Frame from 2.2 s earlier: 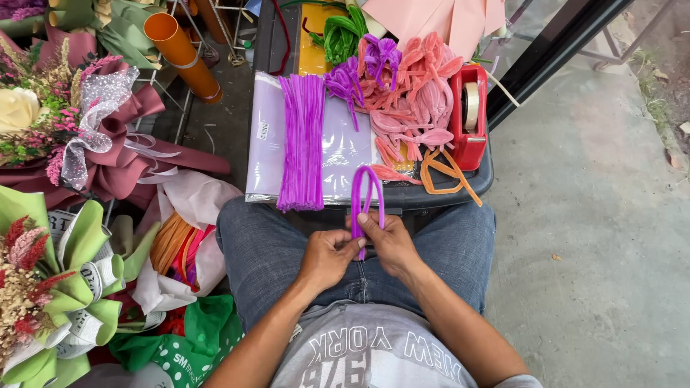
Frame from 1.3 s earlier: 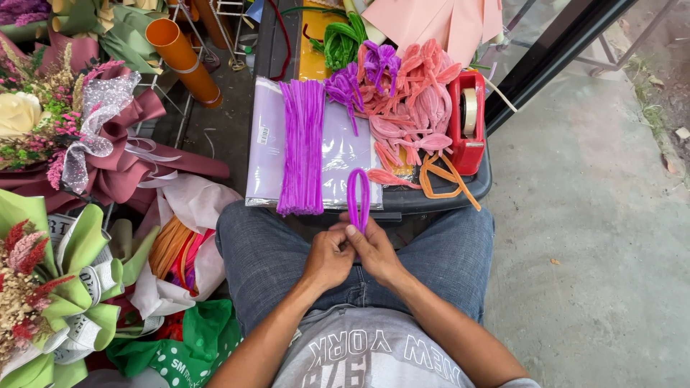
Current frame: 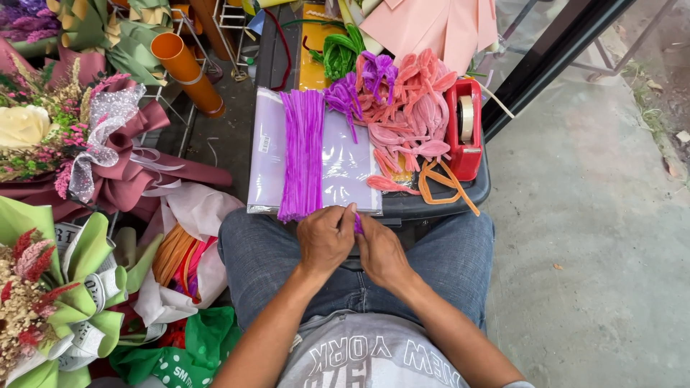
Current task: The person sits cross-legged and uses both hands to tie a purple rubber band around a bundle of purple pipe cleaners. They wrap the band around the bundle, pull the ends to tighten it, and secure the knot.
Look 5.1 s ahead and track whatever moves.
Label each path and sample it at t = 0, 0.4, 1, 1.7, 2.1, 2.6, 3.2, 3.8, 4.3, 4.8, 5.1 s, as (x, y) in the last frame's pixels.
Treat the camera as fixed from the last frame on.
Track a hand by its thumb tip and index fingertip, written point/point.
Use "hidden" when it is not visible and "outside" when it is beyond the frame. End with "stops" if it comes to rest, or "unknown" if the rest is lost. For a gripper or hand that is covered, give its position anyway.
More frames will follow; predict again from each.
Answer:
folded purple pipe cleaner bundle: (357, 224) (358, 227) (356, 241) (353, 259) (352, 249) (371, 262) (370, 253) (373, 250) (373, 251) (343, 234) (358, 245)
left hand: (351, 207)/(345, 227) (350, 210)/(346, 232) (355, 233)/(358, 232) (335, 264)/(329, 268) (321, 247)/(326, 248) (341, 254)/(341, 259) (367, 227)/(366, 223) (360, 229)/(369, 217) (362, 226)/(363, 216) (336, 215)/(345, 215) (357, 208)/(364, 205)
right hand: (362, 234)/(351, 220) (358, 235)/(353, 205) (366, 238)/(373, 250) (371, 257)/(377, 268) (376, 253)/(389, 266) (382, 266)/(376, 239) (362, 246)/(362, 257) (367, 236)/(367, 233) (364, 241)/(369, 234) (401, 211)/(404, 210) (353, 246)/(354, 238)

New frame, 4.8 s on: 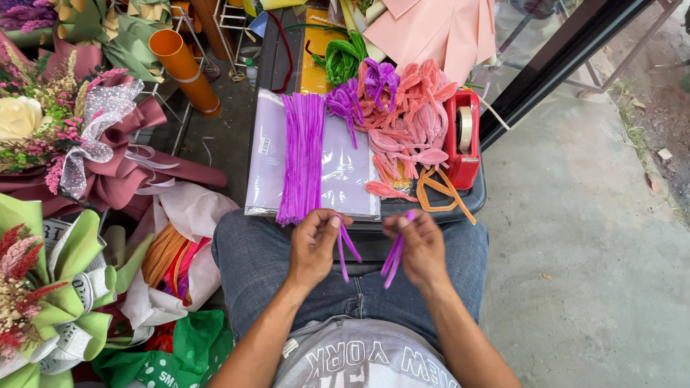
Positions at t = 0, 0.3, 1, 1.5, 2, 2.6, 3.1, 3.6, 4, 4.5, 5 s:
folded purple pipe cleaner bundle: (343, 239) (359, 250) (365, 226) (374, 242) (369, 244) (353, 234) (356, 234) (355, 241) (363, 256) (376, 250) (360, 235)
left hand: (338, 220)/(346, 220) (359, 213)/(366, 211) (349, 238)/(356, 238) (356, 243)/(360, 246) (363, 240)/(371, 249) (348, 223)/(354, 223) (351, 215)/(365, 218) (339, 218)/(351, 215) (367, 248)/(365, 236) (383, 258)/(386, 254) (351, 242)/(360, 236)
right hand: (401, 218)/(404, 217) (353, 251)/(354, 243) (379, 232)/(379, 228) (370, 242)/(368, 245) (366, 228)/(365, 230) (356, 232)/(346, 232) (358, 232)/(358, 253) (355, 236)/(360, 257) (389, 201)/(371, 211) (403, 198)/(388, 194) (372, 233)/(373, 231)

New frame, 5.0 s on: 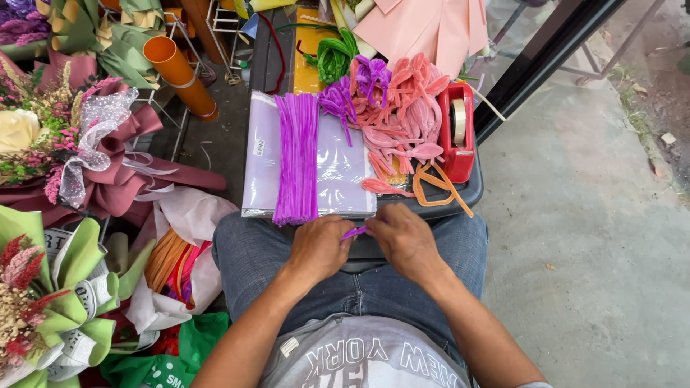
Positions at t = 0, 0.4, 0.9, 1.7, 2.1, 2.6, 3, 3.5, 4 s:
folded purple pipe cleaner bundle: (355, 232) (351, 232) (356, 231) (340, 218) (338, 225) (340, 230) (335, 235) (329, 234) (285, 228)
left hand: (346, 239)/(355, 233) (349, 240)/(348, 249) (362, 235)/(353, 252) (353, 222)/(353, 235) (341, 217)/(342, 227) (343, 221)/(352, 221) (339, 222)/(347, 234) (340, 231)/(341, 236) (288, 224)/(293, 241)
right hand: (366, 229)/(368, 228) (366, 231)/(363, 233) (364, 216)/(364, 214) (352, 231)/(344, 209) (357, 236)/(347, 226) (357, 241)/(346, 245) (347, 250)/(338, 252) (347, 247)/(350, 240) (315, 193)/(317, 193)

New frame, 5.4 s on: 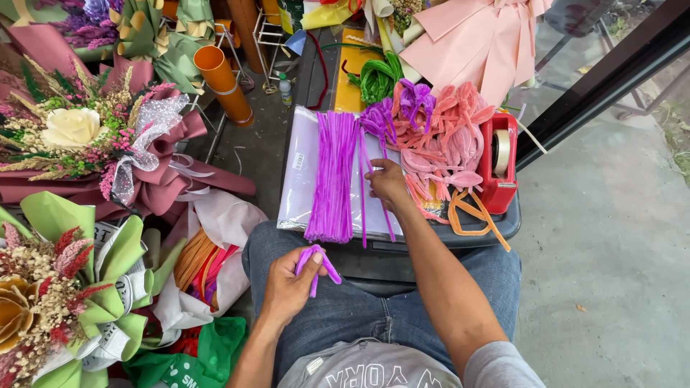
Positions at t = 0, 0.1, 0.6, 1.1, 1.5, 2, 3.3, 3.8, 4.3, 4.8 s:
folded purple pipe cleaner bundle: (317, 260) (316, 256) (339, 245) (366, 232) (373, 239) (374, 243) (388, 271) (387, 279) (389, 275) (416, 257)
single purple pipe cleaner: (377, 189) (379, 190) (377, 242) (375, 257) (393, 252) (387, 246) (387, 250) (377, 261) (385, 249) (424, 236)
left hand: (320, 253)/(328, 261) (316, 250)/(327, 259) (351, 244)/(349, 247) (368, 231)/(374, 224) (380, 240)/(381, 235) (379, 245)/(383, 247) (409, 266)/(394, 288) (386, 250)/(394, 245) (385, 253)/(383, 245) (344, 218)/(347, 216)
right hand: (371, 176)/(369, 164) (372, 164)/(368, 164) (354, 251)/(353, 248) (380, 266)/(376, 274) (390, 253)/(376, 249) (389, 253)/(382, 243) (393, 252)/(392, 255) (388, 263)/(385, 267) (398, 255)/(393, 257) (431, 241)/(425, 244)

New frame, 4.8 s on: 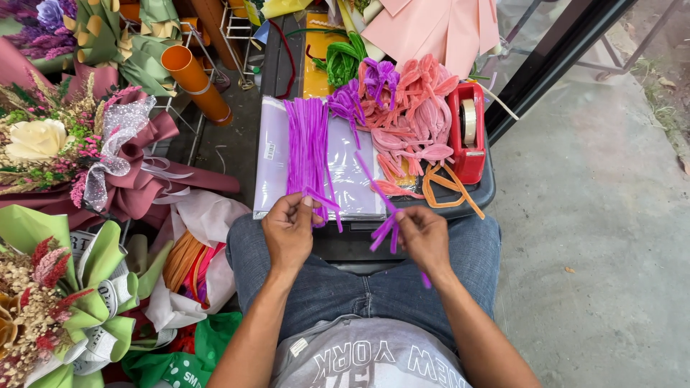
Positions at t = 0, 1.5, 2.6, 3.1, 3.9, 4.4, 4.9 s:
folded purple pipe cleaner bundle: (384, 231) (354, 242) (358, 248) (355, 245) (332, 241) (346, 257) (348, 253)
single purple pipe cleaner: (392, 210) (351, 222) (356, 234) (350, 227) (347, 231) (360, 236) (362, 223)
left hand: (308, 199)/(312, 197) (346, 237)/(349, 243) (352, 242)/(357, 250) (353, 231)/(356, 241) (338, 230)/(341, 244) (357, 249)/(357, 259) (360, 248)/(361, 261)
right hand: (399, 214)/(394, 217) (359, 230)/(356, 228) (360, 233)/(358, 229) (361, 234)/(356, 224) (398, 236)/(394, 232) (379, 194)/(370, 189) (371, 194)/(362, 189)

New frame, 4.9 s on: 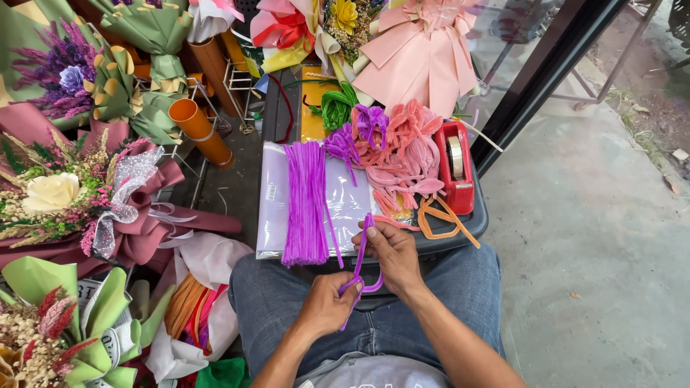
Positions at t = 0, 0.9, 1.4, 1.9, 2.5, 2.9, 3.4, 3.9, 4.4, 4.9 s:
folded purple pipe cleaner bundle: (349, 289) (367, 297) (356, 278) (371, 294) (371, 309) (373, 313) (362, 293) (347, 267) stops
single purple pipe cleaner: (361, 259) (383, 242) (382, 240) (384, 231) (394, 236) (399, 238) (392, 239) (374, 245) (359, 255) (371, 299)
left hand: (361, 284)/(363, 297) (373, 287)/(381, 285) (364, 274)/(373, 281) (375, 288)/(380, 277) (377, 290)/(380, 300) (379, 289)/(379, 288) (372, 279)/(375, 277) (350, 267)/(354, 265) (353, 274)/(359, 272) (356, 272)/(363, 269)
right hand: (368, 230)/(359, 226) (394, 205)/(388, 205) (400, 210)/(387, 211) (382, 221)/(371, 232) (399, 224)/(390, 221) (408, 221)/(397, 217) (398, 226)/(383, 210) (360, 263)/(359, 259) (358, 265)/(364, 255) (367, 269)/(374, 284)

